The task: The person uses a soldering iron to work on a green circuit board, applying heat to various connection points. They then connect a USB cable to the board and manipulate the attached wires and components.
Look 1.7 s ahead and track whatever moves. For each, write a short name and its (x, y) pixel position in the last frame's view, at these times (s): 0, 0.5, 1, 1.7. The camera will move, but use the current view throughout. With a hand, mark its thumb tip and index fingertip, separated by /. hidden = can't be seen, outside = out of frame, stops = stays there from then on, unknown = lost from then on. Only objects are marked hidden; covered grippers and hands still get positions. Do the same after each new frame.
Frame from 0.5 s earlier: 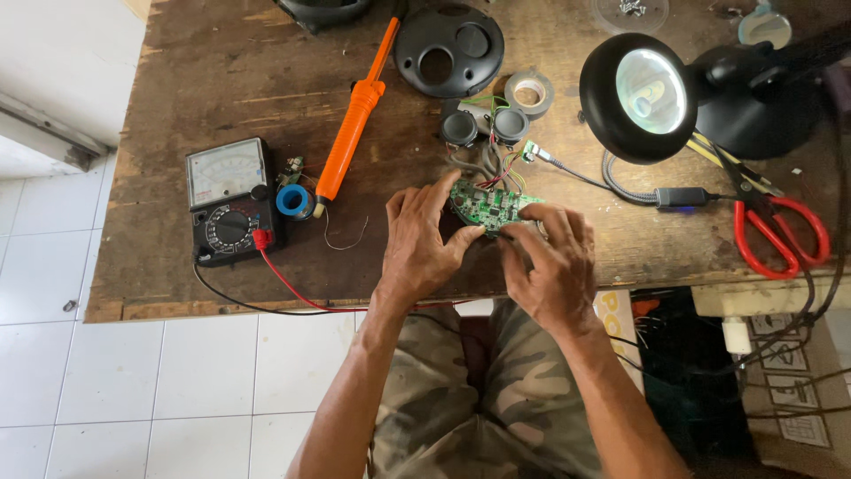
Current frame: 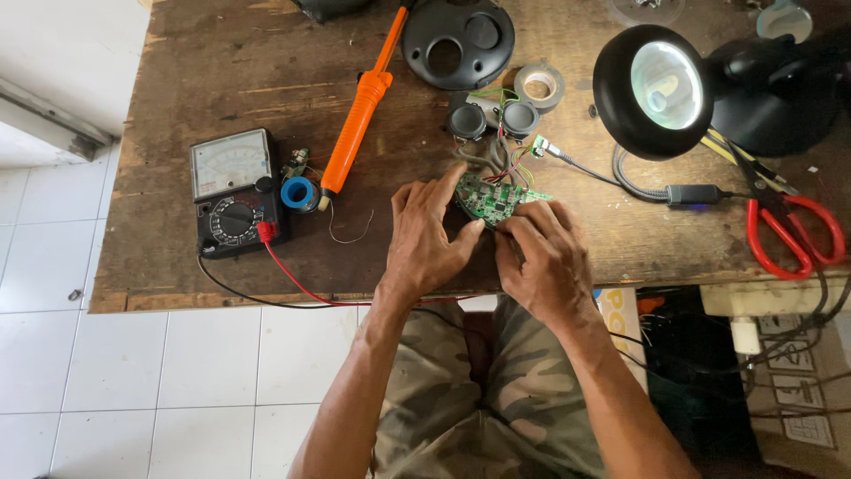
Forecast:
left hand: (483, 229)/(465, 166) (475, 228)/(465, 165) (483, 213)/(468, 172) (487, 206)/(475, 174)

